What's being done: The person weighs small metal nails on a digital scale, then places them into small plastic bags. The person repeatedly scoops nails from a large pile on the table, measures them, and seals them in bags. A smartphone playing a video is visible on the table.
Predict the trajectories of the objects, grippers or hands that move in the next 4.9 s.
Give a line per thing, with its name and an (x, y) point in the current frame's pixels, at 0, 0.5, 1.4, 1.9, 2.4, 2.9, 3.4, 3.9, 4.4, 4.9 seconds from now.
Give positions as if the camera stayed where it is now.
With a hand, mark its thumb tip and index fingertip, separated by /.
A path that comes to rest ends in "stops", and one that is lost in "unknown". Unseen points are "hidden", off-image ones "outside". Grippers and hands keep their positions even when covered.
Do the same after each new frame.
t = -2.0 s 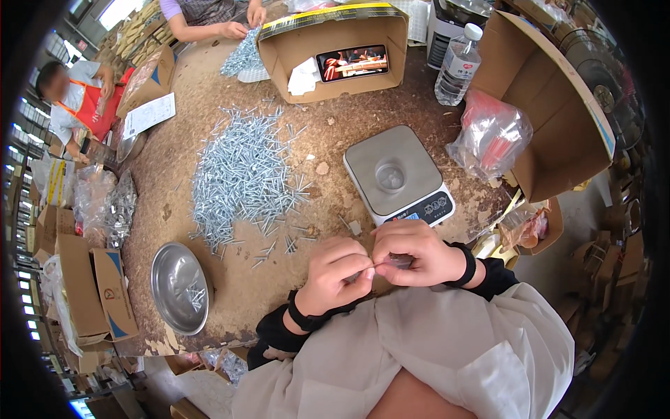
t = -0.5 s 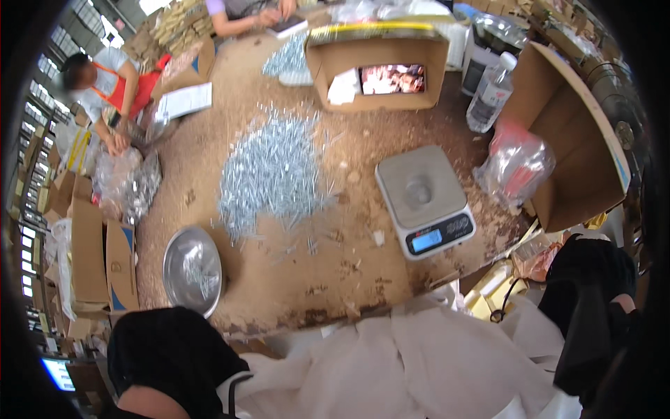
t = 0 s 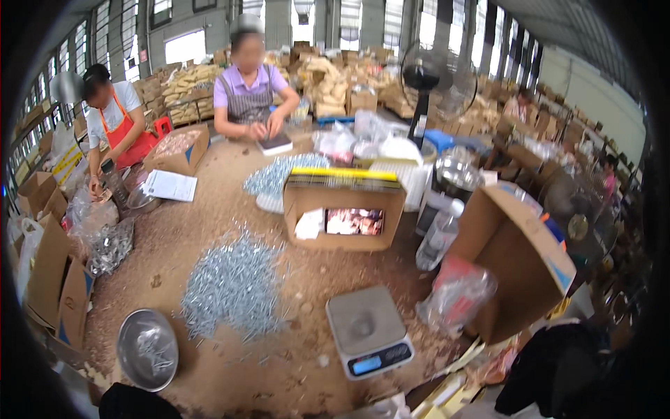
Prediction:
small clear plastic cup: (362, 325) (362, 325) (362, 325) (362, 325) (362, 325) (362, 325) (301, 329) (270, 329) (295, 322) (350, 335)
small batch of silver nails: hidden hidden hidden hidden hidden hidden hidden (262, 328) (289, 321) (345, 336)
right hand: (522, 356)/(500, 309) (577, 377)/(575, 316) (505, 363)/(489, 305) (465, 354)/(447, 312) (444, 346)/(437, 309) (373, 342)/(375, 295) (309, 338)/(299, 317) (270, 344)/(267, 316) (289, 344)/(287, 310) (342, 350)/(344, 320)

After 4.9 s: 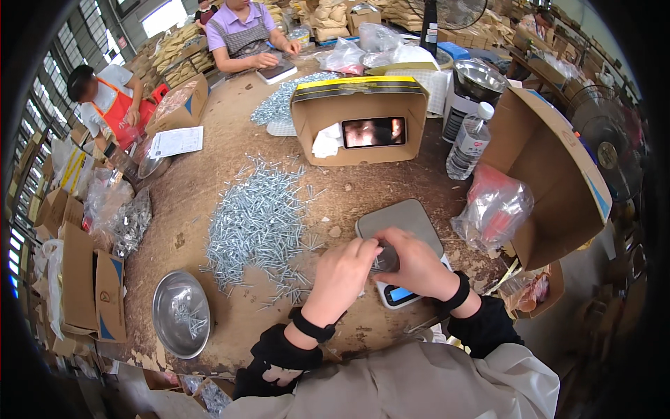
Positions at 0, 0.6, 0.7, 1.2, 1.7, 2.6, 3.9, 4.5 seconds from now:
small clear plastic cup: (384, 259) (395, 249) stops
small batch of silver nails: (379, 260) (395, 250) stops
left hand: (376, 251)/(372, 244) (263, 237)/(265, 237) (260, 237)/(262, 238) (263, 238)/(262, 237) (314, 230)/(296, 206) (296, 233)/(293, 223) (375, 238)/(367, 235) (391, 246)/(386, 246)
right hand: (378, 276)/(376, 241) (488, 228)/(488, 224) (487, 228)/(486, 225) (471, 230)/(472, 222) (471, 230)/(471, 226) (469, 230)/(471, 228) (473, 232)/(473, 225) (471, 231)/(472, 221)

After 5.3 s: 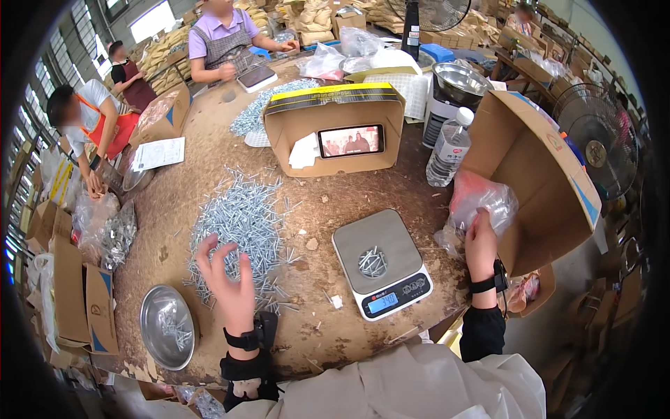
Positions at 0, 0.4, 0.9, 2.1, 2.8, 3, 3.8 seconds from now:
small clear zip bag: hidden hidden (502, 234) (340, 321) (327, 347) (325, 344) (335, 325)
left hand: (239, 256)/(231, 249) (252, 274)/(250, 271) (266, 280)/(264, 278) (348, 338)/(327, 326) (334, 334)/(331, 304) (322, 329)/(316, 301) (359, 337)/(354, 312)
right hand: (474, 228)/(477, 213) (484, 231)/(490, 220) (500, 236)/(505, 214) (353, 336)/(334, 327) (354, 346)/(345, 339) (355, 348)/(350, 342) (379, 282)/(370, 225)

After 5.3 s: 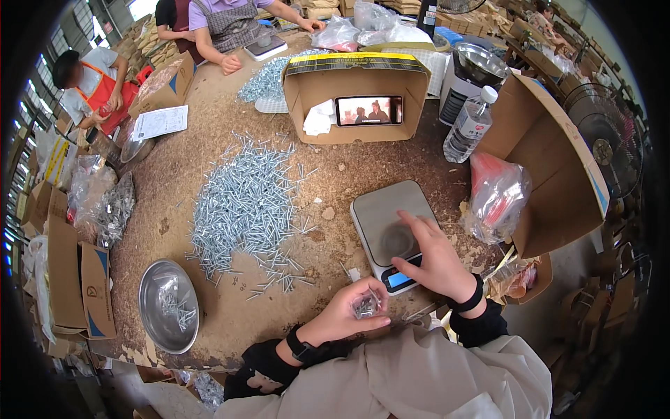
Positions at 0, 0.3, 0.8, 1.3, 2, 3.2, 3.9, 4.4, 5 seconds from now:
small clear plastic cup: (398, 242) (397, 237) (397, 237) (397, 237) (397, 237) (285, 275) (303, 275) (377, 250) (396, 230)
small clear zip bag: (365, 305) (364, 306) (381, 299) (377, 318) (275, 287) (174, 305) stops
small batch of silver nails: (365, 307) (364, 308) (381, 300) (341, 295) (284, 284) (177, 311) stops
small batch of silver nails: hidden hidden hidden hidden hidden (281, 278) (289, 270) (370, 249) (396, 231)
left hand: (387, 321)/(388, 294) (382, 318)/(378, 256) (379, 308)/(381, 283) (377, 314)/(375, 311) (241, 300)/(243, 298) (280, 284)/(279, 262) (300, 275)/(293, 259) (319, 272)/(303, 229) (276, 242)/(274, 226)
right hand: (396, 263)/(400, 214) (396, 283)/(385, 252) (392, 310)/(396, 302) (385, 315)/(385, 308) (406, 285)/(413, 280) (294, 285)/(271, 252) (304, 297)/(288, 249) (375, 271)/(372, 215) (477, 230)/(480, 213)

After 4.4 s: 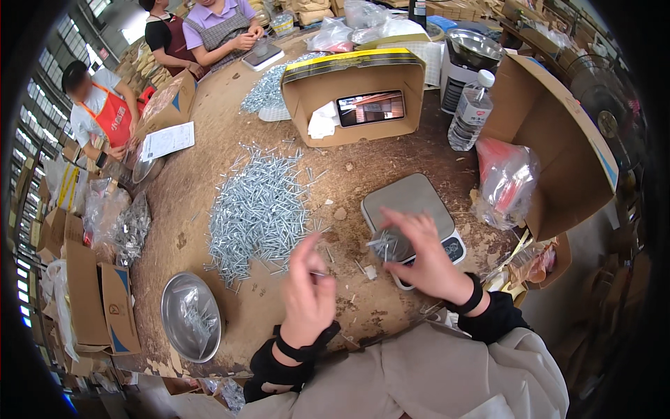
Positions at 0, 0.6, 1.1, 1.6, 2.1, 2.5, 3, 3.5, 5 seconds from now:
small clear plastic cup: (390, 245) (407, 224) stops
small clear zip bag: hidden hidden hidden hidden hidden hidden hidden (534, 201) (393, 308)
small batch of silver nails: (383, 245) (407, 225) stops
left hand: (333, 271)/(315, 231) (291, 245)/(288, 230) (323, 258)/(320, 249) (328, 258)/(328, 252) (388, 225)/(384, 198) (339, 254)/(336, 246) (364, 263)/(359, 257) (388, 242)/(384, 233) (375, 275)/(378, 289)
right hand: (390, 266)/(382, 212) (490, 217)/(491, 199) (495, 219)/(496, 200) (495, 220)/(495, 204) (497, 216)/(498, 203) (507, 199)/(511, 186) (498, 199)/(501, 194) (531, 196)/(529, 193) (425, 268)/(422, 260)

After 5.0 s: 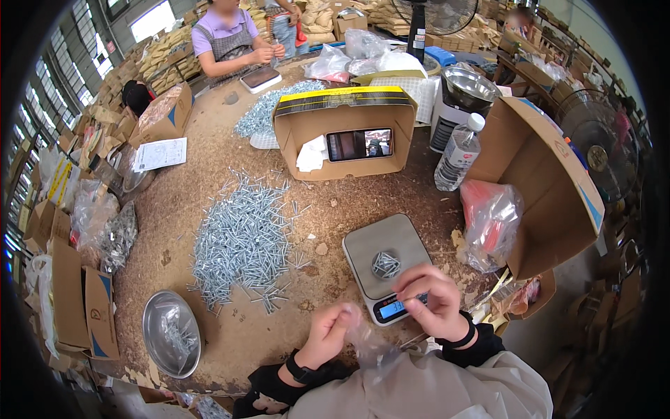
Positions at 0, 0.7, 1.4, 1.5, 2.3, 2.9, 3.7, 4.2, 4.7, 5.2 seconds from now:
small clear plastic cup: (385, 264) (385, 264) (385, 264) (385, 264) (379, 304) (367, 325) (392, 248) stops
small clear zip bag: (368, 343) (366, 339) (346, 345) (346, 348) (352, 320) (357, 339) (356, 333) (375, 332) (374, 345) (220, 332)
small batch of silver nails: (385, 265) (385, 265) (385, 265) (385, 265) (379, 306) hidden hidden hidden hidden (233, 331)
left hand: (351, 311)/(355, 324) (352, 325)/(364, 331) (346, 346)/(373, 320) (350, 356)/(377, 320) (370, 322)/(363, 302) (386, 344)/(387, 317) (362, 355)/(348, 277) (359, 331)/(357, 333) (368, 343)/(364, 344) (186, 341)/(196, 341)
right hand: (399, 310)/(397, 302) (368, 331)/(359, 321) (365, 353)/(365, 352) (366, 353)/(364, 353) (375, 324)/(371, 259) (364, 344)/(354, 274) (363, 333)/(370, 321) (390, 334)/(394, 327) (371, 345)/(370, 339) (400, 310)/(402, 297)

